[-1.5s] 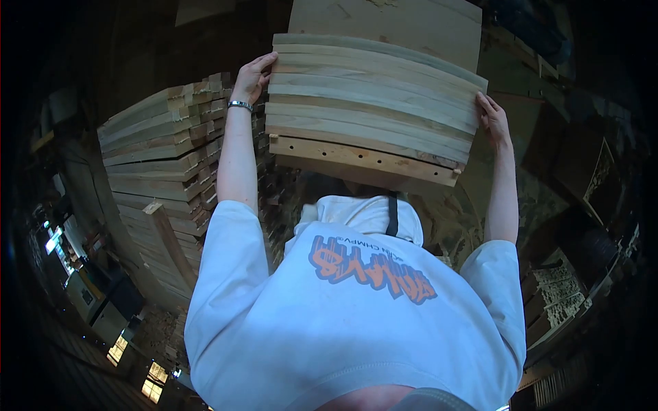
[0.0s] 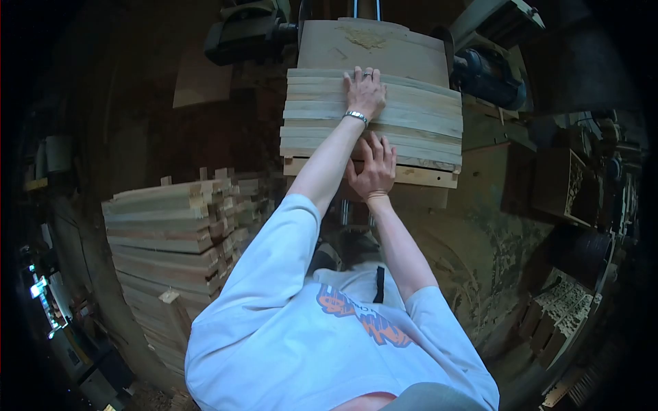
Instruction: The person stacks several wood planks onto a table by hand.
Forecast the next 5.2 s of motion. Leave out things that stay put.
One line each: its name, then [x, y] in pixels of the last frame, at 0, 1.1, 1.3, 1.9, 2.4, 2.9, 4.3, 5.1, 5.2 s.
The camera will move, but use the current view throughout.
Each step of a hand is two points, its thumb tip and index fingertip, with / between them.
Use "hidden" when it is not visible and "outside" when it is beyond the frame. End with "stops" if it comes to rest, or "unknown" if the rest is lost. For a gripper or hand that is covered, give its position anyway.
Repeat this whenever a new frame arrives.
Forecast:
bundle of wood planks: [373, 98] [370, 16] [371, 12] [378, 48] [374, 154] [379, 167] outside [361, 365] [362, 363]
bundle of wood planks: [371, 141] [370, 44] [371, 38] [375, 87] [369, 196] [370, 218] [336, 388] [342, 367] [342, 365]
wooden sliding saw table with fence: [372, 97] [370, 24] [371, 19] [376, 51] [374, 148] [375, 159] hidden hidden hidden
left hand: [385, 84]/[376, 69] [377, 5]/outside [376, 5]/outside [381, 40]/[374, 30] [382, 156]/[385, 129] [368, 186]/[386, 135] [414, 409]/[394, 409] [354, 359]/[370, 362] [355, 356]/[370, 361]
right hand: [349, 157]/[363, 138] [354, 54]/[369, 33] [355, 47]/[370, 25] [347, 98]/[370, 74] [403, 180]/[429, 167] [415, 193]/[433, 174] [348, 373]/[343, 368] [342, 360]/[334, 354] [344, 356]/[335, 351]

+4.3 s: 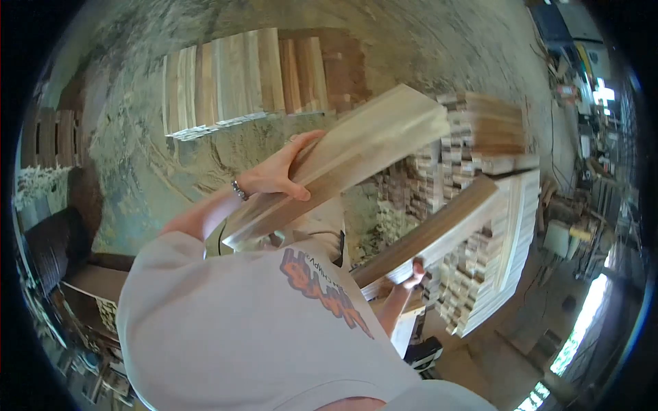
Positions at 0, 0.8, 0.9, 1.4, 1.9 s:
bundle of wood planks: [334, 164] [303, 66] [300, 65] [296, 59] [339, 27]
bundle of wood planks: [430, 237] [336, 71] [331, 69] [316, 54] [366, 36]
left hand: [309, 199]/[323, 135] [312, 74]/[287, 67] [309, 75]/[285, 66] [302, 74]/[293, 64] [356, 64]/[358, 51]
right hand: [415, 270]/[410, 248] [335, 84]/[341, 86] [329, 84]/[338, 84] [309, 74]/[328, 69] [346, 98]/[360, 96]

